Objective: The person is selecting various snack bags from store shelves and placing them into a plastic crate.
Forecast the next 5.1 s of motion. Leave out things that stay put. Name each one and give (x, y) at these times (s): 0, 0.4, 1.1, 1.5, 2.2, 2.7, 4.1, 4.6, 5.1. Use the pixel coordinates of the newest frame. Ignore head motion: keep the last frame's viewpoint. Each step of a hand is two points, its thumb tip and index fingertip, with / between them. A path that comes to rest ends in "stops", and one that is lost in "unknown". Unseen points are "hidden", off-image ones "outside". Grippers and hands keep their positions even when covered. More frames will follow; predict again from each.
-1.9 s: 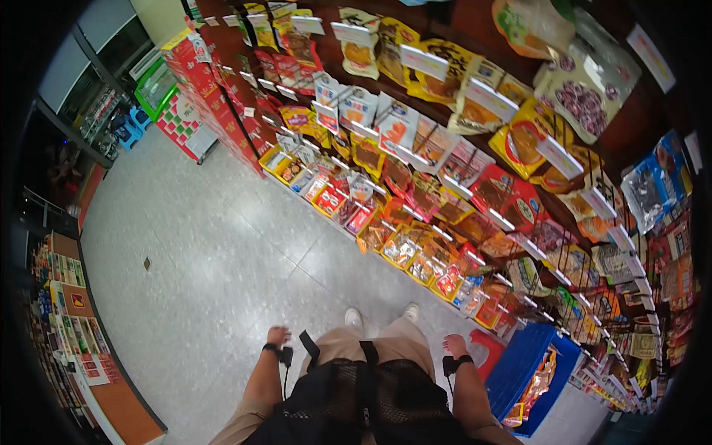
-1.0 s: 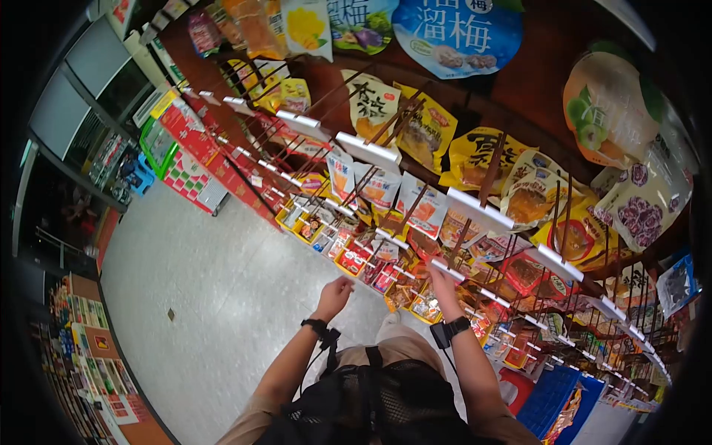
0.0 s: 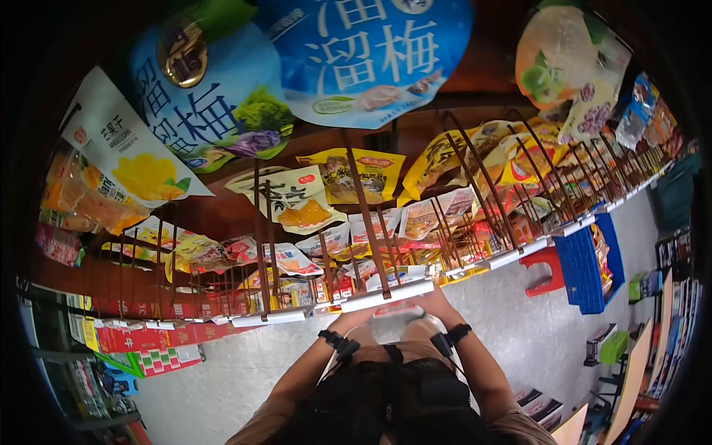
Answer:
white and red fish snack packet: (397, 310) (430, 308) (551, 317) (577, 300) (606, 273) (615, 258) stops
orange peanut bag: hidden hidden (605, 165) (605, 165) (605, 165) (605, 165) (600, 175) (601, 172) (604, 246)
left hand: (383, 303)/(382, 296) (437, 328)/(440, 309) (575, 311)/(573, 309) (604, 289)/(600, 291) (622, 265)/(618, 268) (631, 251)/(628, 251) (616, 185)/(612, 180) (620, 185)/(613, 177) (624, 242)/(621, 241)
right hand: (406, 297)/(406, 289) (459, 325)/(457, 315) (581, 330)/(577, 323) (600, 312)/(597, 309) (623, 277)/(621, 278) (631, 261)/(631, 261) (621, 185)/(619, 180) (623, 178)/(622, 180) (632, 242)/(631, 242)

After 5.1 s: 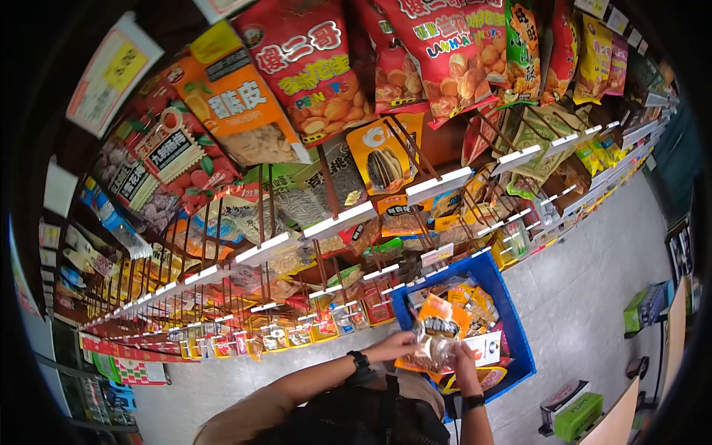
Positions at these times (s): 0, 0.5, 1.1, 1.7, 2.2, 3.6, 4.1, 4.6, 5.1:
orange peanut bag: (435, 335) (472, 354) stops
cream and yellow chicken snack pouch: (139, 284) (139, 284) (139, 284) (139, 284) (139, 284) (143, 341) (189, 375) (247, 404) (386, 389)
left hand: (418, 348)/(421, 343) (412, 370)/(413, 366) (264, 423)/(268, 422) outside (211, 422)/(215, 421) (115, 348)/(119, 341) (155, 384)/(159, 377) (211, 421)/(217, 415) (375, 399)/(381, 393)
right hand: (457, 346)/(453, 348) (458, 380)/(457, 382) (409, 359)/(408, 358) (265, 416)/(262, 413) (203, 393)/(201, 391) (121, 356)/(124, 348) (161, 398)/(173, 389) (218, 431)/(223, 424) (383, 409)/(385, 405)

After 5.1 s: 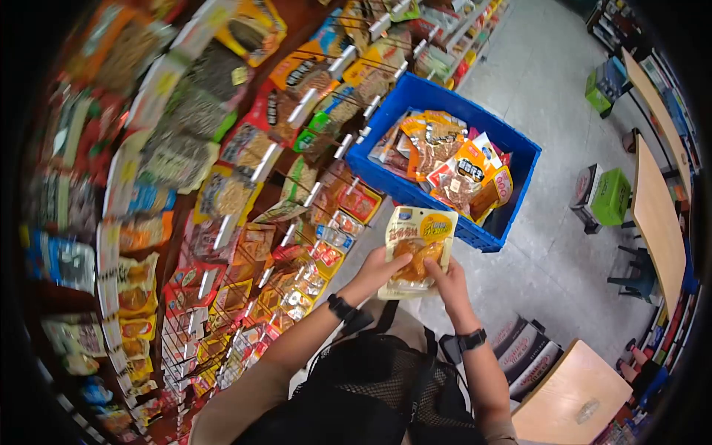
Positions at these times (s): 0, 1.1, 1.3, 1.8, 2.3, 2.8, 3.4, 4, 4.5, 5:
cream and yellow chicken snack pouch: (417, 253) (463, 198) (465, 185) (493, 199) (493, 199) hidden hidden hidden hidden hidden
left hand: (408, 254)/(411, 246) (478, 172)/(469, 173) (464, 171)/(462, 170) (415, 320)/(419, 319) (362, 409)/(366, 405) (374, 420)/(376, 417) (302, 443)/(300, 443) outside outside outside
right hand: (426, 261)/(425, 257) (492, 171)/(487, 170) (501, 166)/(494, 161) (509, 197)/(503, 191) (404, 299)/(399, 297) (332, 352)/(326, 348) (237, 389)/(234, 388) (228, 388)/(224, 385) (221, 426)/(220, 427) (204, 441)/(204, 443)

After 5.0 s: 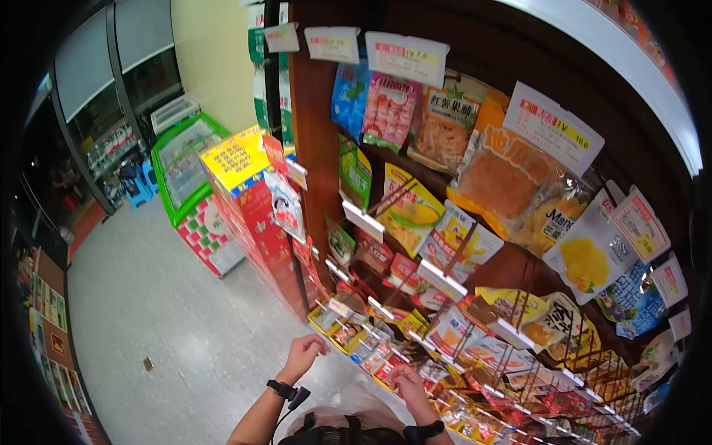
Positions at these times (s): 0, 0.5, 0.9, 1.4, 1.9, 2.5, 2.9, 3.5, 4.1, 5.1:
blue Oishi mint candy bag: (350, 98) (350, 98) (350, 98) (347, 104) (336, 103) (313, 94) (250, 83) (270, 80) (405, 205) outside
left hand: (320, 344)/(326, 347) (330, 204)/(349, 200) (348, 145)/(359, 140) (331, 119)/(349, 125) (337, 144)/(353, 143) (318, 144)/(331, 136) (221, 125)/(245, 110) (230, 120)/(245, 107) (350, 215)/(372, 208) outside
right hand: (397, 377)/(392, 377) (368, 262)/(364, 254) (353, 196)/(355, 192) (337, 182)/(346, 178) (298, 141)/(321, 128) (275, 151)/(289, 124) (272, 117)/(288, 100) (262, 90)/(284, 71) (381, 235)/(439, 225) outside

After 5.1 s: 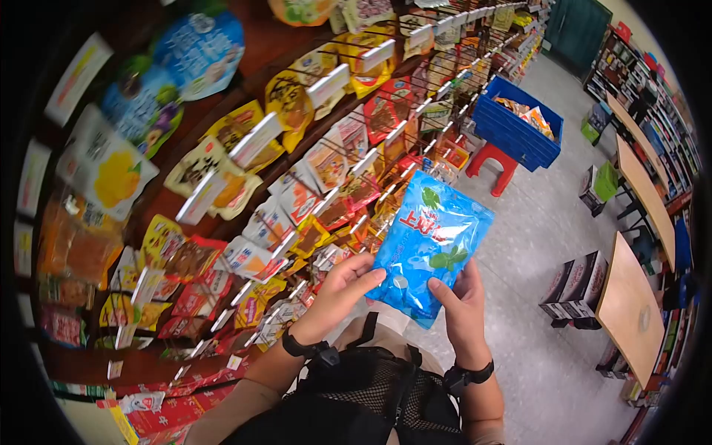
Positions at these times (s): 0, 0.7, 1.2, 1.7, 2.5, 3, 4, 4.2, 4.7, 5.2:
blue Oishi mint candy bag: (429, 247) (507, 89) (517, 85) (516, 84) hidden hidden hidden hidden hidden hidden
pale green dried plum pouch: (365, 11) (365, 11) (365, 11) (365, 11) (365, 11) (365, 11) (365, 11) (365, 11) outside (456, 3)
left hand: (379, 273)/(389, 268) (494, 100)/(491, 102) (508, 91)/(507, 95) (507, 91)/(505, 93) (477, 160)/(477, 165) (490, 289)/(492, 288) (402, 22)/(385, 24) (385, 26)/(379, 29) (425, 13)/(412, 13) (471, 49)/(458, 46)
right hand: (432, 280)/(446, 246) (510, 119)/(509, 121) (524, 97)/(520, 101) (523, 95)/(523, 98) (500, 105)/(501, 106) (481, 141)/(483, 144) (426, 17)/(411, 15) (421, 16)/(410, 15) (438, 14)/(429, 17) (472, 52)/(454, 54)

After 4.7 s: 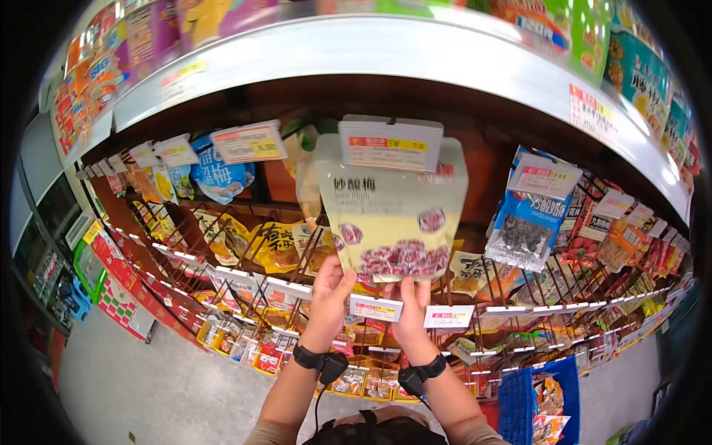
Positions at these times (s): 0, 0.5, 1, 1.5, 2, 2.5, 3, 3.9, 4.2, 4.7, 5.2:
pale green dried plum pouch: (390, 209) (415, 276) (392, 402) (521, 405) (569, 403) stops
blue and clear dried plum bag: (531, 217) (531, 217) (531, 217) (531, 217) (531, 217) (531, 217) (528, 212) (523, 206) (540, 245) (580, 266) (548, 407)
left hand: (353, 269)/(354, 257) (339, 345)/(334, 330) (367, 425)/(367, 414) (515, 414)/(515, 415) (540, 405)/(538, 400) (554, 394)/(552, 390) (550, 260)/(520, 231) (527, 243)/(497, 209) (564, 286)/(554, 263) (605, 309)/(598, 289) (548, 412)/(546, 411)
right hand: (410, 277)/(404, 271) (400, 346)/(392, 329) (409, 433)/(409, 417) (532, 422)/(524, 421) (555, 424)/(551, 422) (555, 395)/(545, 399) (567, 281)/(573, 261) (542, 249)/(541, 245) (573, 280)/(572, 258) (630, 316)/(628, 298) (548, 427)/(545, 425)

